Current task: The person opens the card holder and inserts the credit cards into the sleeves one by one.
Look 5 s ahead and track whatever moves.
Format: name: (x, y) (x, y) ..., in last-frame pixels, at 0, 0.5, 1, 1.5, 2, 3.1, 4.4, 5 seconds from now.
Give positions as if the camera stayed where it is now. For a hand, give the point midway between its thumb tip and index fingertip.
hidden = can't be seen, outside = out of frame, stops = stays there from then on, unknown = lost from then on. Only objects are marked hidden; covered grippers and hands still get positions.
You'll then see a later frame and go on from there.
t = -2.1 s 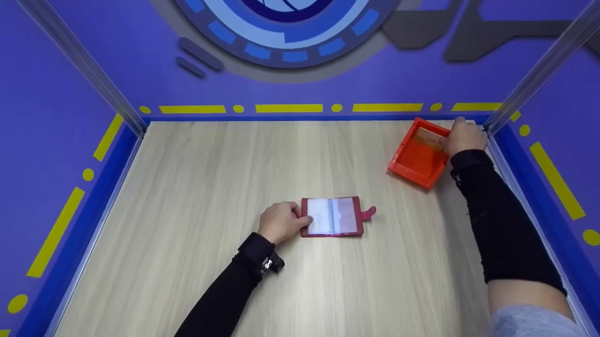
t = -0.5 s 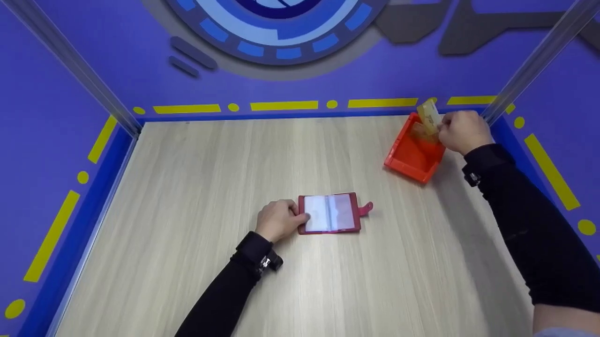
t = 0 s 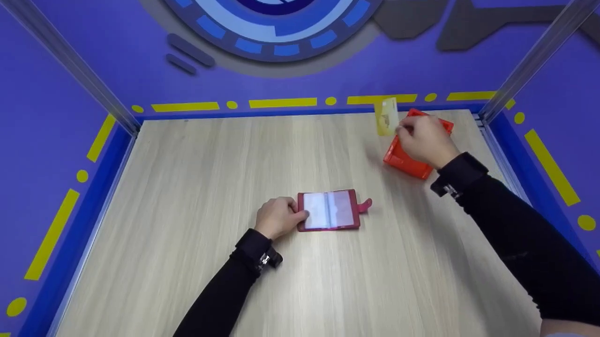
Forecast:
yellow credit card: (386, 116) (352, 157) (339, 197) (338, 207) (337, 206) (326, 208) (316, 210) (316, 210)
right hand: (399, 132) (367, 173) (358, 208) (357, 218) (357, 216) (345, 221) (335, 223) (335, 219)

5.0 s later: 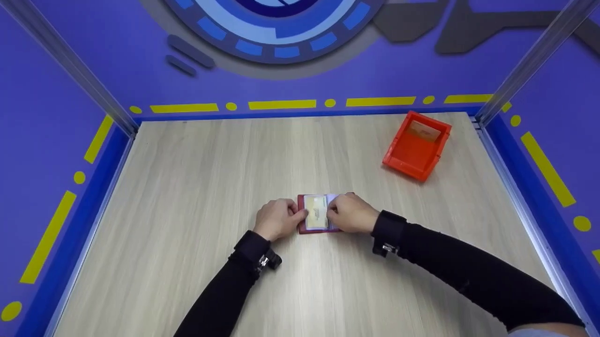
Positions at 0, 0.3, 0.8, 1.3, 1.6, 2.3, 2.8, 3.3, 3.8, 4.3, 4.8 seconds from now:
right hand: (335, 220) (334, 219) (345, 202) (351, 198) (350, 203) (349, 203) (351, 200) (342, 195) (325, 196) (322, 198) (342, 174)

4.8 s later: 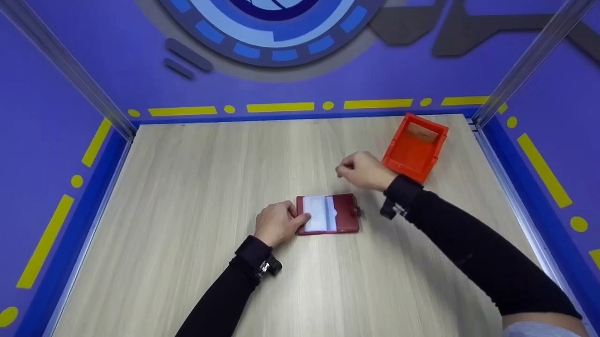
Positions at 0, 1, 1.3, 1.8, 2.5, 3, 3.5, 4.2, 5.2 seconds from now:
yellow credit card: (423, 133) (423, 133) (421, 133) (420, 132) (421, 130) (424, 126) (417, 123) (363, 155) (338, 205)
right hand: (341, 176) (436, 139) (440, 134) (439, 131) (441, 129) (442, 130) (430, 136) (380, 169) (356, 216)

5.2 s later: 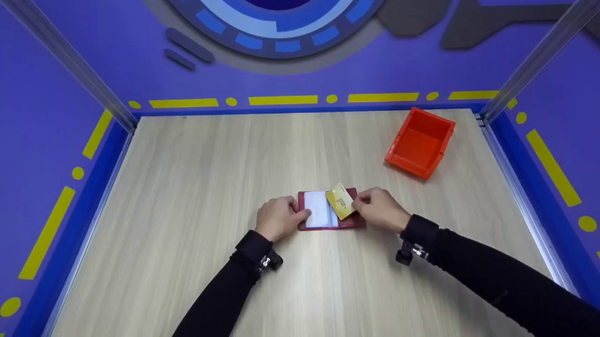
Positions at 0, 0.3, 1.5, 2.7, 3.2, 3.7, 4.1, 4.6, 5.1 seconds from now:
red card holder: (328, 210) (328, 209) (328, 208) (328, 208) (330, 208) (330, 208) (343, 206) (349, 208) (338, 216)
yellow credit card: (340, 201) (336, 204) (324, 206) (316, 208) (321, 209) (321, 209) (321, 209) (321, 209) hidden
right hand: (358, 212) (354, 215) (344, 220) (339, 217) (355, 202) (369, 204) (386, 198) (365, 193) (329, 200)

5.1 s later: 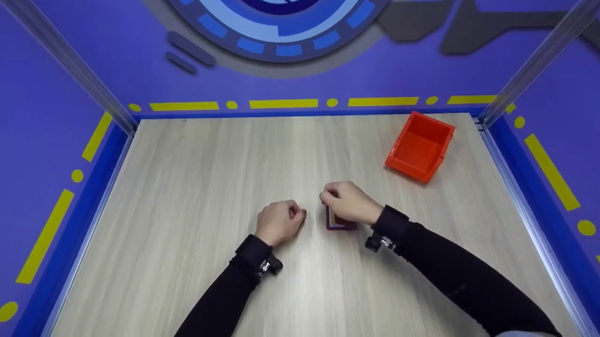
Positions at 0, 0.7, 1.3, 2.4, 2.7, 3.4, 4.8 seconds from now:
red card holder: (339, 220) (338, 209) (341, 208) (340, 204) (349, 181) (320, 203) (325, 208)
left hand: (305, 216) (307, 215) (331, 208) (322, 213) (317, 204) stops
right hand: (330, 203) (345, 215) (353, 216) (347, 197) (354, 178) (318, 212) (342, 224)

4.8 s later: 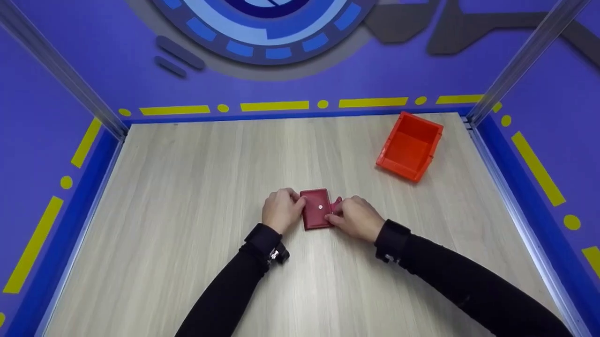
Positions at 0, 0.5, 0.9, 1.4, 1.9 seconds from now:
left hand: (305, 203) (308, 219) stops
right hand: (334, 224) (344, 207) (339, 205) (325, 210) (324, 211)

